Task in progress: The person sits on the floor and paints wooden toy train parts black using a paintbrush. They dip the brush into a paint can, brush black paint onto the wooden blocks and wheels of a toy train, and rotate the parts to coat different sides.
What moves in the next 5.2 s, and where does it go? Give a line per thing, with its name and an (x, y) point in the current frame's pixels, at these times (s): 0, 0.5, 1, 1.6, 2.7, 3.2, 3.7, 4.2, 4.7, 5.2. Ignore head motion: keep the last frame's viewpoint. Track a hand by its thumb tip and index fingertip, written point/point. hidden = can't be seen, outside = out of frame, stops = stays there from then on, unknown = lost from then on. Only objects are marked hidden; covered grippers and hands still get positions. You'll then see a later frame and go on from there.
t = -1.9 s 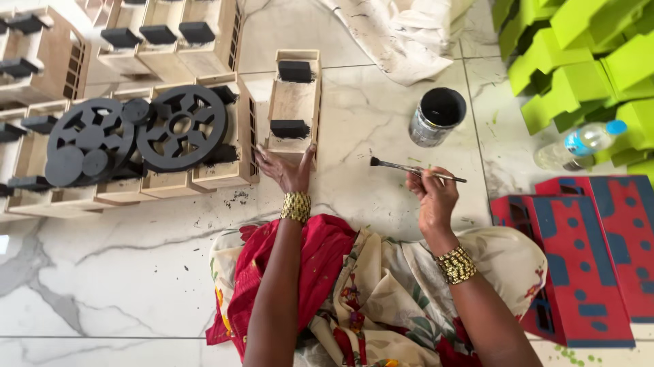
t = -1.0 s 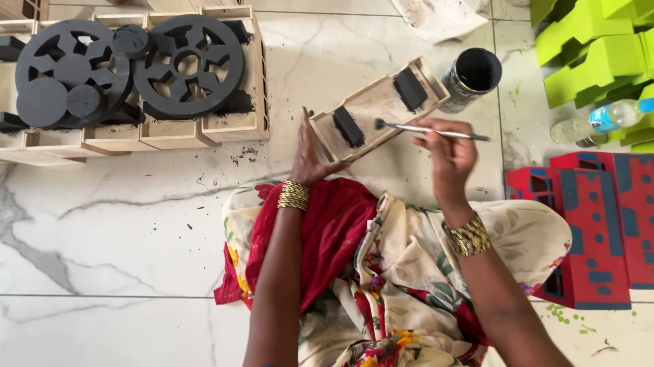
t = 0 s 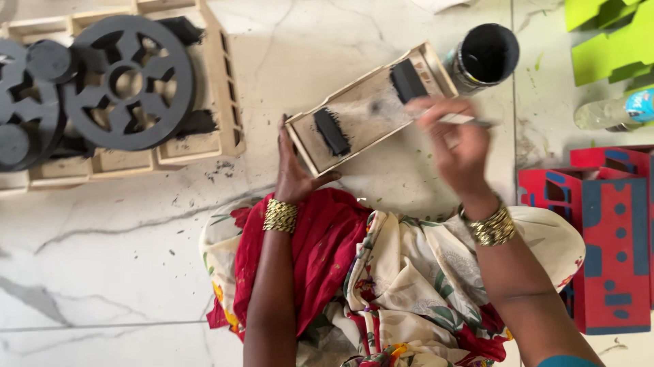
wooden toy train car with two black blocks: (368, 110) (375, 119) (376, 119) (377, 115) (376, 114) (378, 113) (387, 118) stops
paintbrush: (434, 115) (478, 109) (511, 92) (378, 143) (480, 99) (485, 116) (379, 124) (321, 138) (332, 143) (409, 120)
left hand: (341, 179)/(279, 118) (339, 184)/(282, 119) (339, 182)/(279, 120) (341, 183)/(284, 118) (341, 180)/(282, 117) (321, 164)/(287, 111) (305, 126)/(301, 108) (315, 123)/(313, 106) (321, 124)/(315, 109) (320, 133)/(297, 108)
right hand: (426, 121)/(430, 117) (473, 105)/(480, 103) (491, 89)/(500, 89) (371, 148)/(371, 143) (467, 94)/(472, 92) (468, 115)/(478, 110) (360, 124)/(369, 122) (308, 138)/(314, 133) (325, 145)/(331, 147) (402, 123)/(412, 120)

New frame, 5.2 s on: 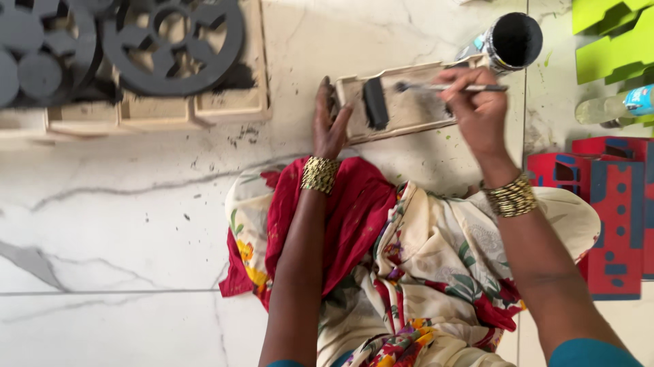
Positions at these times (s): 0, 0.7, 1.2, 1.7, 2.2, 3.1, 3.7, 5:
wooden toy train car with two black blocks: (417, 98) (395, 110) (392, 111) (395, 109) (393, 108) (401, 96) (413, 92) (414, 95)
paintbrush: (451, 88) (438, 92) (434, 107) (427, 117) (434, 99) (412, 90) (341, 137) (378, 150)
left hand: (348, 104)/(325, 79) (321, 116)/(304, 93) (319, 117)/(303, 95) (320, 115)/(304, 92) (319, 114)/(303, 90) (325, 101)/(313, 80) (325, 96)/(325, 88) (322, 94)/(323, 85)
right hand: (442, 91)/(455, 87) (435, 89)/(441, 92) (424, 106)/(431, 111) (422, 113)/(424, 120) (426, 100)/(431, 102) (405, 89)/(408, 96) (337, 144)/(342, 148) (383, 151)/(374, 150)

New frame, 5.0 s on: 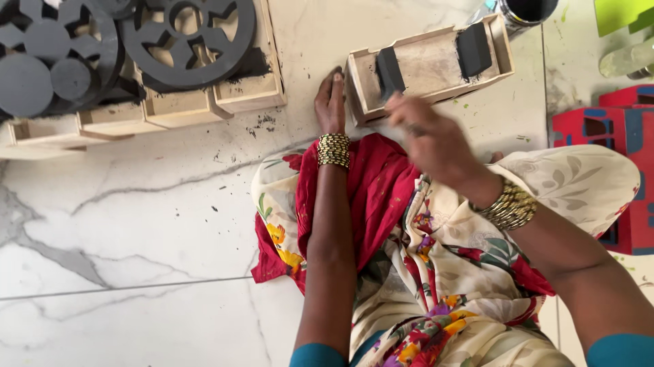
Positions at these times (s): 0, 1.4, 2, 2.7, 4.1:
wooden toy train car with two black blocks: (429, 67) (398, 57) (380, 31) (358, 25) (367, 27)
paintbrush: (404, 117) (641, 126) (638, 101) (474, 57) (490, 45)
left hand: (336, 77)/(335, 69) (332, 46)/(322, 33) (414, 2)/outside outside outside
right hand: (408, 118)/(399, 117) (633, 122)/(645, 124) (638, 97)/(651, 98) (462, 50)/(471, 50) (482, 44)/(487, 43)

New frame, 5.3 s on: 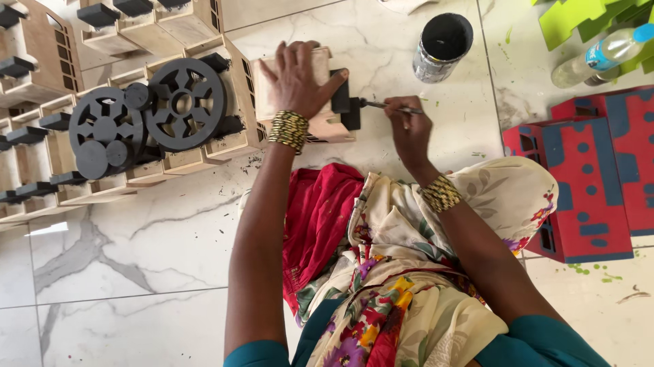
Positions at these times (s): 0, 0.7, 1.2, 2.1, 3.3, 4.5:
wooden toy train car with two black blocks: (307, 97) (298, 97) (295, 98) (297, 99) (338, 126) (339, 126)
paintbrush: (390, 106) (370, 97) (393, 99) (400, 123) (424, 94) (427, 109)
left hand: (346, 76)/(312, 47) (331, 80)/(300, 53) (325, 81)/(294, 53) (313, 80)/(298, 44) (282, 120)/(274, 106) (287, 125)/(274, 114)
right hand: (390, 107)/(392, 108) (375, 97)/(372, 97) (391, 97)/(398, 96) (401, 121)/(408, 119) (423, 93)/(429, 92) (423, 107)/(426, 109)

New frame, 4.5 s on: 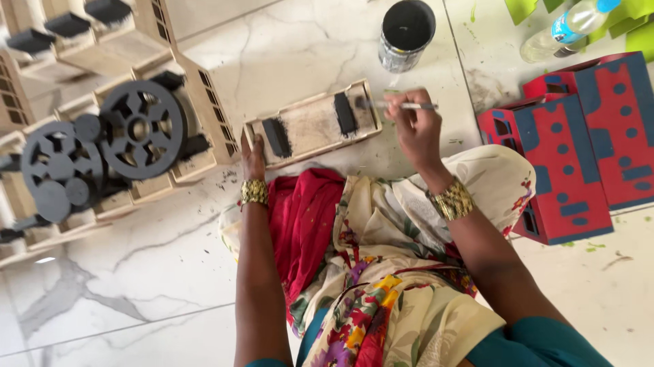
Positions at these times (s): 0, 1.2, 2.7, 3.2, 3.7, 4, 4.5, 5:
wooden toy train car with two black blocks: (313, 125) (328, 119) (329, 117) (331, 116) (330, 118) (331, 120) (325, 124) (323, 124)
paintbrush: (396, 105) (376, 112) (337, 100) (337, 137) (289, 125) (307, 164) (325, 151) (309, 130)
left hand: (258, 132)/(243, 122) (275, 128)/(260, 114) (279, 125)/(264, 112) (278, 127)/(263, 114) (273, 126)/(261, 116) (267, 127)/(261, 118) (262, 132)/(255, 123) (259, 132)/(253, 122)
right hand: (392, 104)/(395, 106) (371, 111)/(376, 115) (335, 103)/(333, 102) (330, 140)/(327, 140) (287, 127)/(284, 129) (307, 167)/(306, 168) (322, 150)/(326, 151) (301, 129)/(305, 132)

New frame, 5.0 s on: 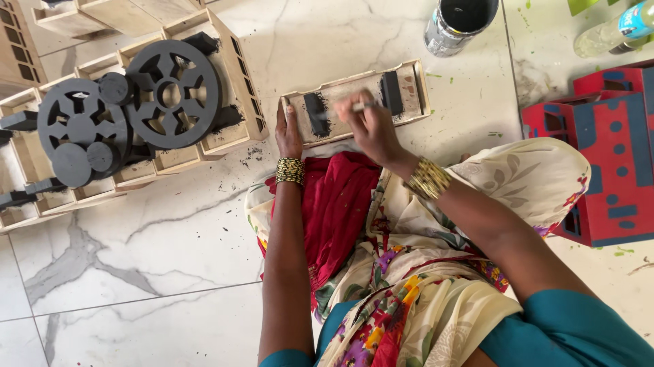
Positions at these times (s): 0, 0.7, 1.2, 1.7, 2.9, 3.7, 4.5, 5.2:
wooden toy train car with two black blocks: (355, 105) (355, 98) (355, 97) (356, 99) (368, 124) (373, 125) (373, 124) (372, 103)
paintbrush: (353, 108) (338, 160) (356, 127) (423, 136) (465, 98) (346, 121) (355, 124) (362, 83)
left hand: (289, 107)/(281, 96) (290, 99)/(281, 89) (292, 99)/(281, 88) (298, 104)/(282, 90) (306, 134)/(291, 120) (310, 135)/(296, 119) (311, 130)/(296, 115) (308, 102)/(294, 84)
right hand: (345, 106)/(349, 110) (340, 164)/(335, 166) (370, 137)/(362, 142) (422, 137)/(422, 138) (459, 99)/(472, 94) (343, 124)/(344, 125) (352, 123)/(352, 128) (359, 84)/(361, 86)

